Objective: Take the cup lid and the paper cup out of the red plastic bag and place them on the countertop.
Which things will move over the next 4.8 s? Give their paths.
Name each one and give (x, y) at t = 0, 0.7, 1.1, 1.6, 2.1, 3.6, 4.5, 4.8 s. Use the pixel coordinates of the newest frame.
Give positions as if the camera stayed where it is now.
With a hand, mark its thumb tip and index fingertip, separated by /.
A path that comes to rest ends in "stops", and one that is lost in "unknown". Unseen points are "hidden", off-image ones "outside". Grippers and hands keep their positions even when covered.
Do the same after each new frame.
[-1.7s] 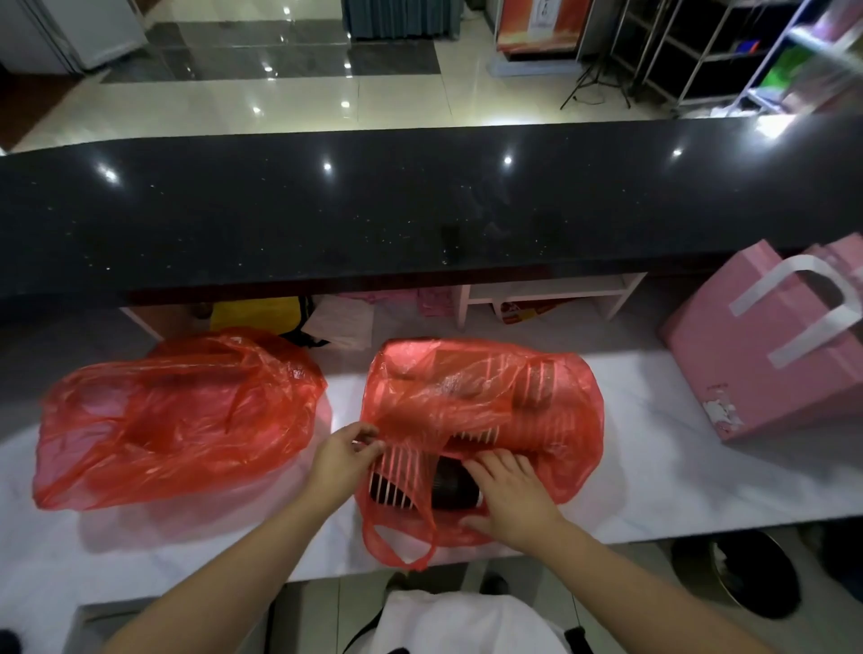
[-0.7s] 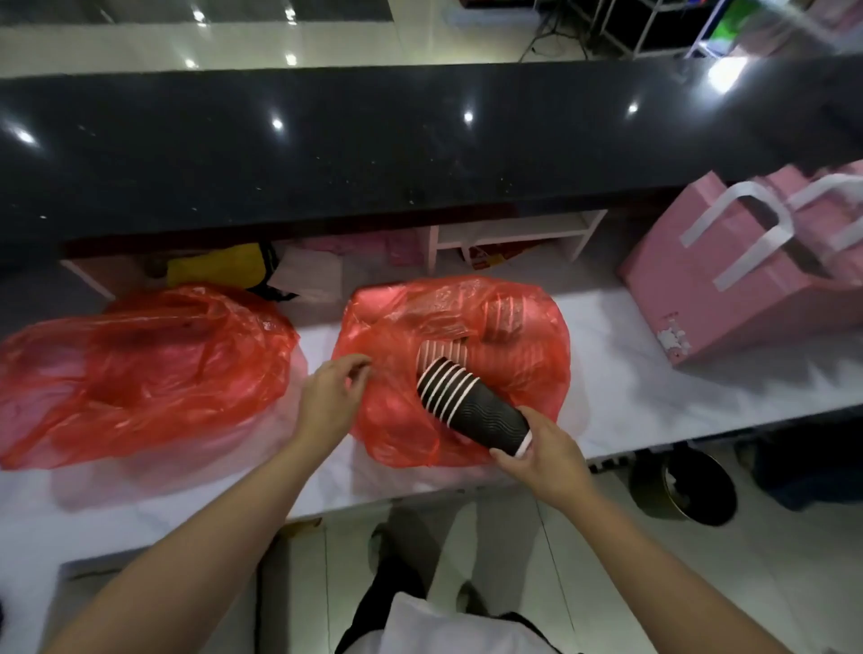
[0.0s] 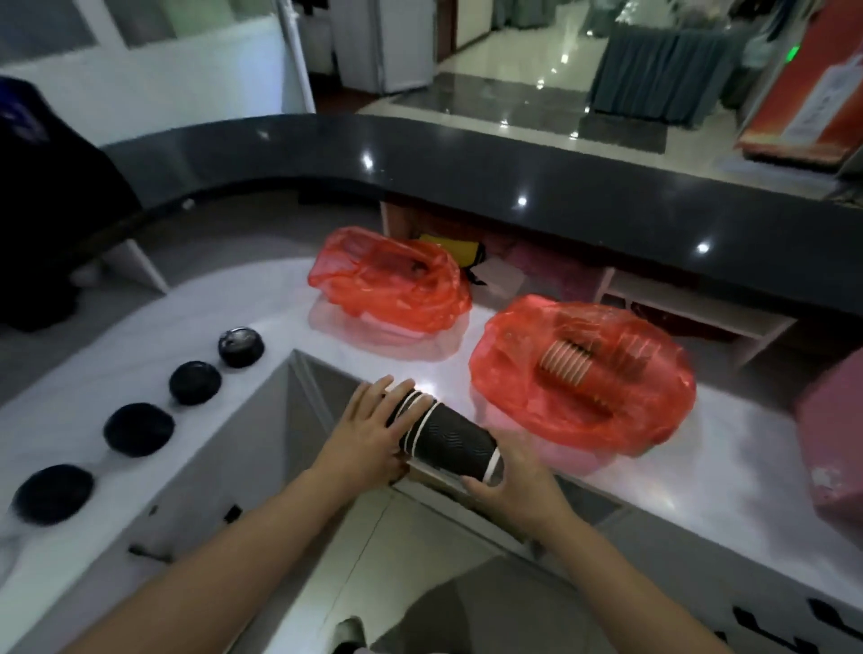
stack of black paper cups: (442, 434) outside outside outside outside hidden hidden hidden
left hand: (401, 472)/(424, 400) outside outside outside outside (507, 431)/(514, 435) (531, 315)/(557, 299) (554, 291)/(581, 277)
right hand: (461, 481)/(474, 437) outside outside outside outside (575, 443)/(587, 458) (620, 349)/(624, 346) (611, 344)/(619, 342)

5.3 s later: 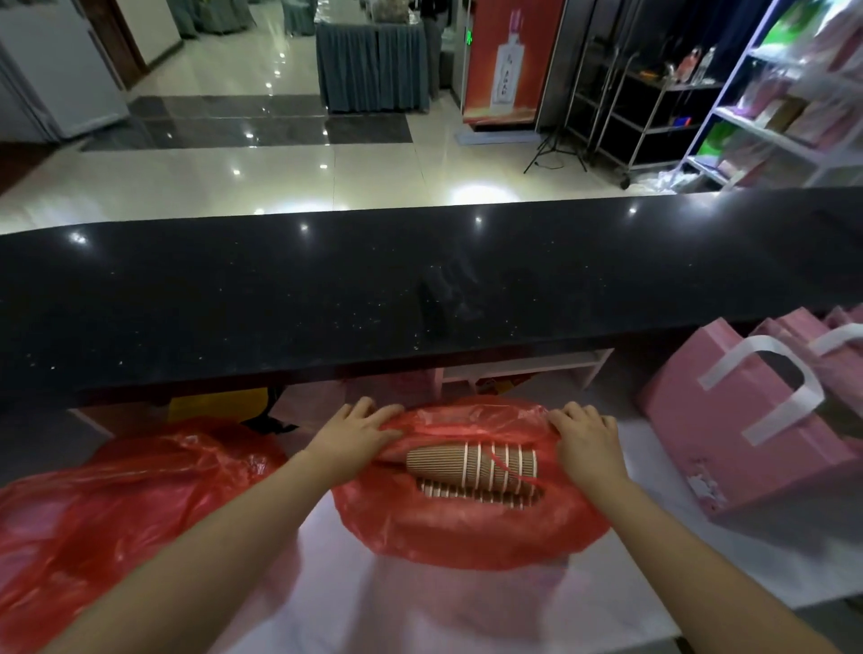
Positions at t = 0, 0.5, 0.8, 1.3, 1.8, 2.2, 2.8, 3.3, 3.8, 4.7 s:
red plastic bag: (472, 492) (472, 483) (476, 484) (475, 499) (479, 494) (485, 491) (496, 503) stops
stack of brown ribbed paper cups: (472, 467) (472, 467) (472, 467) (472, 467) (472, 467) (468, 458) (440, 430) (377, 476) outside hidden
left hand: (370, 444)/(407, 426) (361, 467)/(377, 440) (390, 470)/(390, 430) (414, 521)/(401, 440) (422, 467)/(414, 419) (421, 477)/(423, 422) (427, 456)/(397, 389) (366, 508)/(323, 455) outside unknown
right hand: (566, 437)/(550, 425) (559, 456)/(536, 437) (554, 449)/(546, 422) (543, 497)/(540, 455) (576, 466)/(562, 446) (454, 480)/(448, 441) (428, 464)/(447, 395) (415, 508)/(414, 438) outside unknown

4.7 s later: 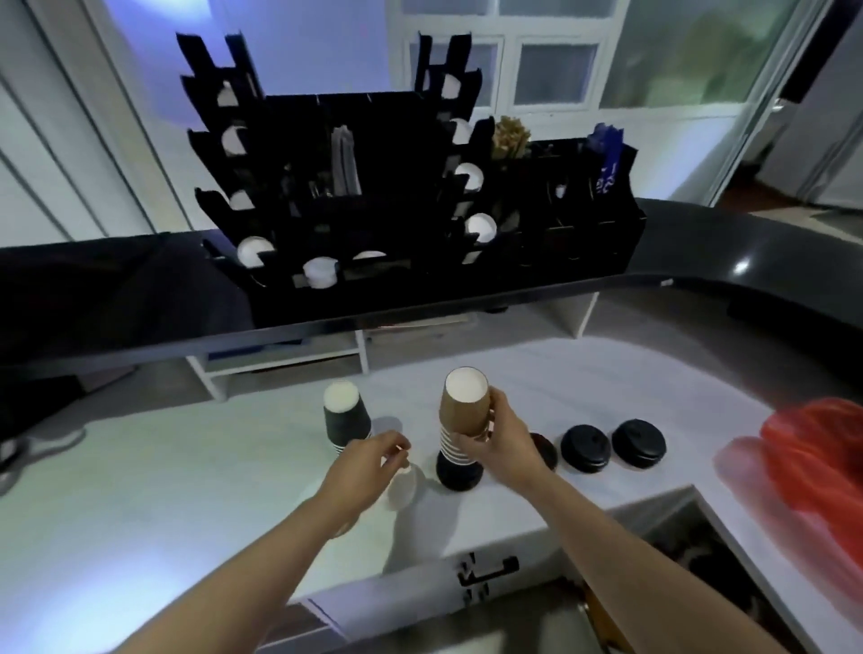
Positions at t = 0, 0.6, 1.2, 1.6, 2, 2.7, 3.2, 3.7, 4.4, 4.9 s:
stack of brown ribbed paper cups: (462, 415) (417, 400) (417, 405) (417, 405) hidden hidden hidden hidden hidden hidden
left hand: (404, 453)/(408, 449) (360, 465)/(371, 459) (413, 455)/(420, 457) (533, 482)/(556, 486) outside outside outside outside outside outside
right hand: (451, 439)/(476, 388) (407, 418)/(428, 381) (497, 434)/(487, 433) (645, 503)/(643, 522) outside outside outside outside outside outside

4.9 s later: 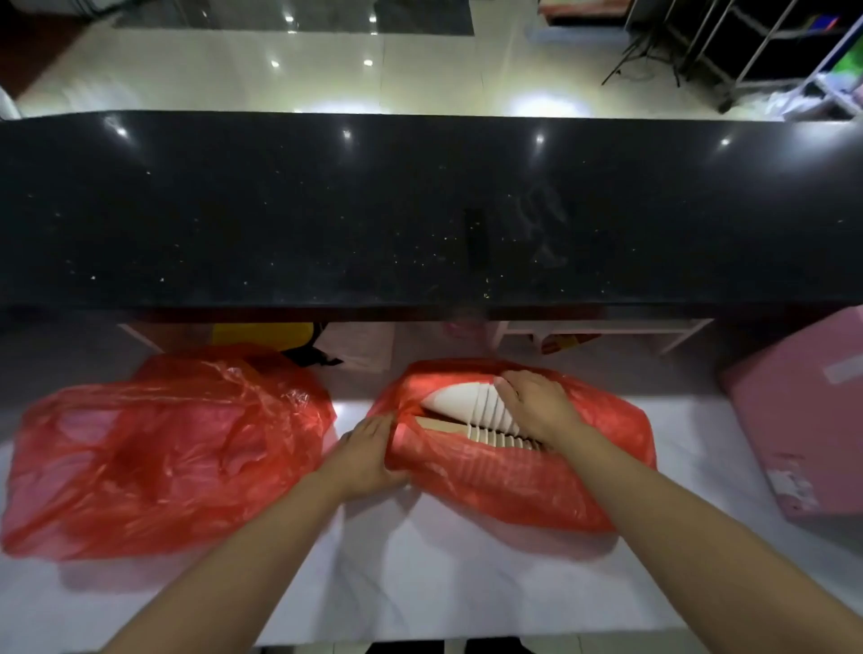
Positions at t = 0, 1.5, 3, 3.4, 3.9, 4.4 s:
red plastic bag: (510, 452) (535, 459) (514, 462) (511, 483) stops
stack of tan paper cups: (479, 406) (475, 448) (364, 425) (341, 429) (331, 440) (268, 426)
stack of tan paper cups: (475, 434) (475, 434) (475, 434) (437, 465) (447, 494) (454, 421)
left hand: (413, 476)/(393, 406) (377, 462)/(393, 433) (301, 412)/(285, 392) (279, 415)/(261, 394) (270, 428)/(254, 404) (181, 442)/(169, 423)
right hand: (497, 382)/(501, 386) (460, 479)/(450, 403) (490, 451)/(494, 399) (449, 476)/(456, 440) (445, 540)/(453, 472) (448, 481)/(459, 408)

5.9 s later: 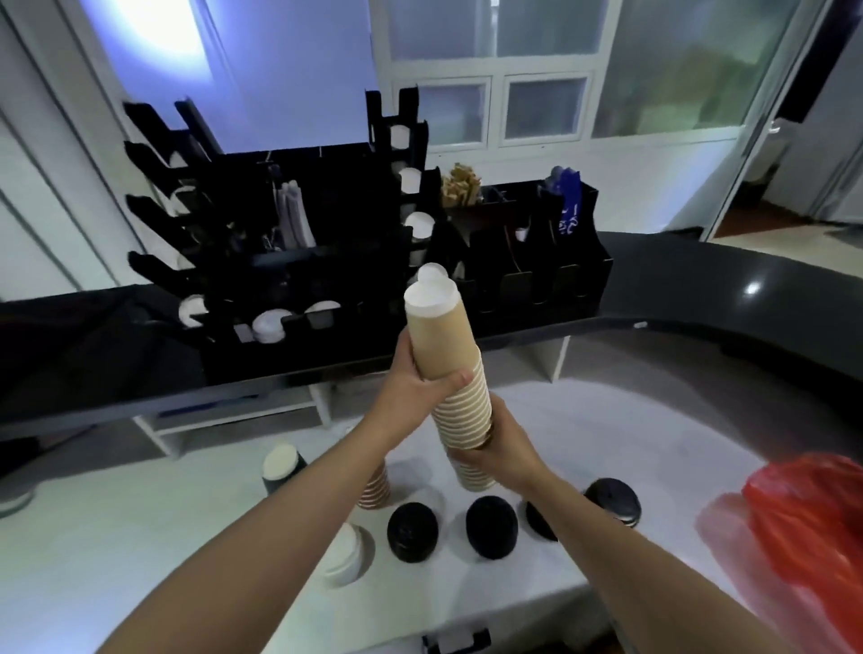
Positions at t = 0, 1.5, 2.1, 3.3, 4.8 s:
stack of tan paper cups: (448, 357) (443, 380) (451, 391) stops
stack of tan paper cups: (472, 461) (443, 449) (464, 464) stops
left hand: (473, 373)/(432, 322) (467, 409)/(433, 371) (518, 510)/(519, 540) outside outside
right hand: (448, 454)/(470, 395) (444, 454)/(453, 413) (601, 531)/(611, 552) outside outside

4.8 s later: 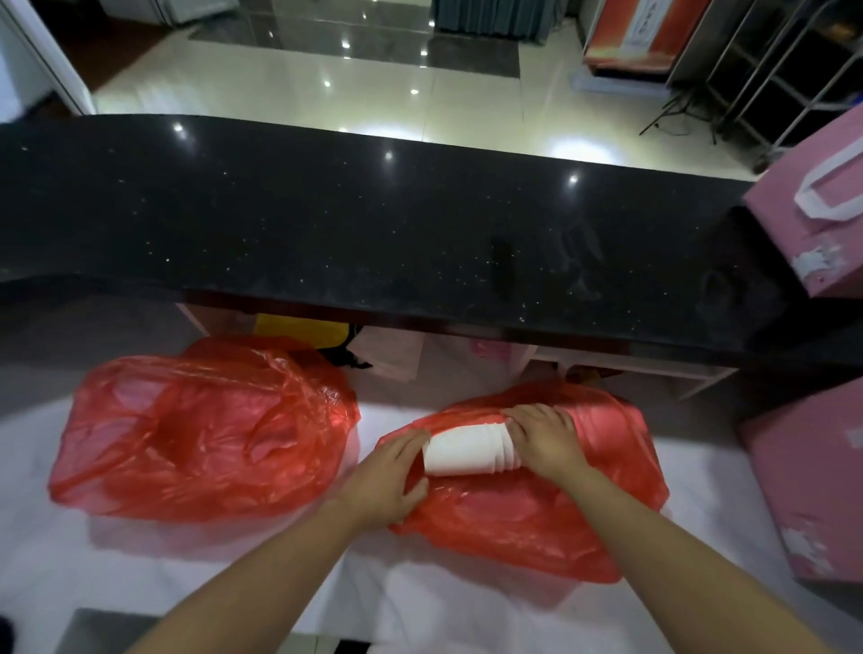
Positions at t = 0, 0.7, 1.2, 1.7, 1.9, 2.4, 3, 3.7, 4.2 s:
red plastic bag: (526, 485) (518, 498) (504, 476) (464, 466) (455, 464) (433, 454) (433, 454) (433, 454) hidden
stack of white paper cups: (492, 446) (510, 466) (478, 427) (427, 411) (403, 399) (342, 382) (234, 471) outside hidden
left hand: (426, 480)/(427, 429) (448, 513)/(448, 455) (425, 452)/(416, 413) (344, 396)/(336, 373) (314, 386)/(308, 364) (238, 365)/(240, 348) (33, 539)/(40, 488) unknown
right hand: (512, 421)/(502, 411) (529, 438)/(524, 422) (551, 397)/(546, 392) (552, 398)/(557, 380) (545, 397)/(551, 373) (446, 422)/(442, 368) (388, 467)/(372, 392) outside outside

